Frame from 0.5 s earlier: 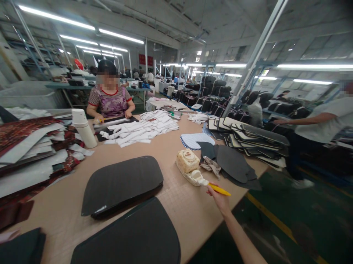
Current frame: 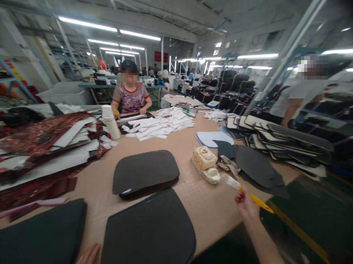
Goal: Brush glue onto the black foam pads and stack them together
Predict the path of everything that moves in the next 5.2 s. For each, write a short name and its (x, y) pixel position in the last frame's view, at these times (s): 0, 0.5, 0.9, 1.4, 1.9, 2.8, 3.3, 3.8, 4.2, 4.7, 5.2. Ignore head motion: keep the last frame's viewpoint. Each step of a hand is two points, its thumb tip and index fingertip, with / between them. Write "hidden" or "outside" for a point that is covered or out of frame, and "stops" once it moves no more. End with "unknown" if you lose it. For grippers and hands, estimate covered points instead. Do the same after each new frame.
yellow-handled glue brush: (248, 196) (213, 186) (185, 213) (189, 232) (187, 221) (190, 212) (193, 204) (177, 187) (164, 174) (175, 177) (143, 189)
black foam pad: (149, 231) (149, 231) (151, 248) (152, 253) (149, 249) (155, 247) (153, 244) stops
dark green fabric panel: (43, 237) (43, 237) (43, 237) (43, 237) (43, 237) (43, 237) (43, 237) (43, 237) (43, 237) (43, 237) outside
right hand: (242, 185)/(243, 191) (201, 181)/(202, 173) (175, 224)/(178, 216) (179, 240)/(182, 236) (179, 225)/(181, 225) (179, 218)/(183, 214) (183, 212)/(185, 197) unknown

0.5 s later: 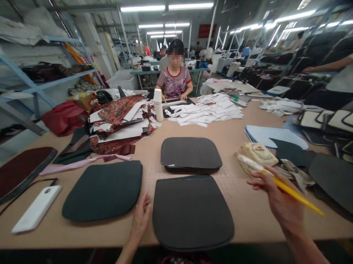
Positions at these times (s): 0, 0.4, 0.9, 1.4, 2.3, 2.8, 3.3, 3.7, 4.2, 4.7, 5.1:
yellow-handled glue brush: (279, 184) (226, 198) (225, 215) (226, 205) (229, 199) (239, 193) (224, 173) (212, 156) (224, 163) (196, 164) (144, 179)
left hand: (149, 203)/(148, 194) (157, 190)/(156, 181) (164, 194)/(166, 183) (180, 197)/(182, 185) (158, 207)/(150, 197) (160, 206)/(155, 192) (178, 179)/(179, 167) (164, 168)/(157, 159) (145, 179)/(143, 170) (122, 201)/(126, 202) (119, 200)/(121, 201)
right hand: (262, 174)/(261, 166) (214, 203)/(217, 197) (214, 217)/(217, 215) (216, 206)/(217, 206) (217, 200)/(220, 198) (226, 196)/(229, 184) unknown

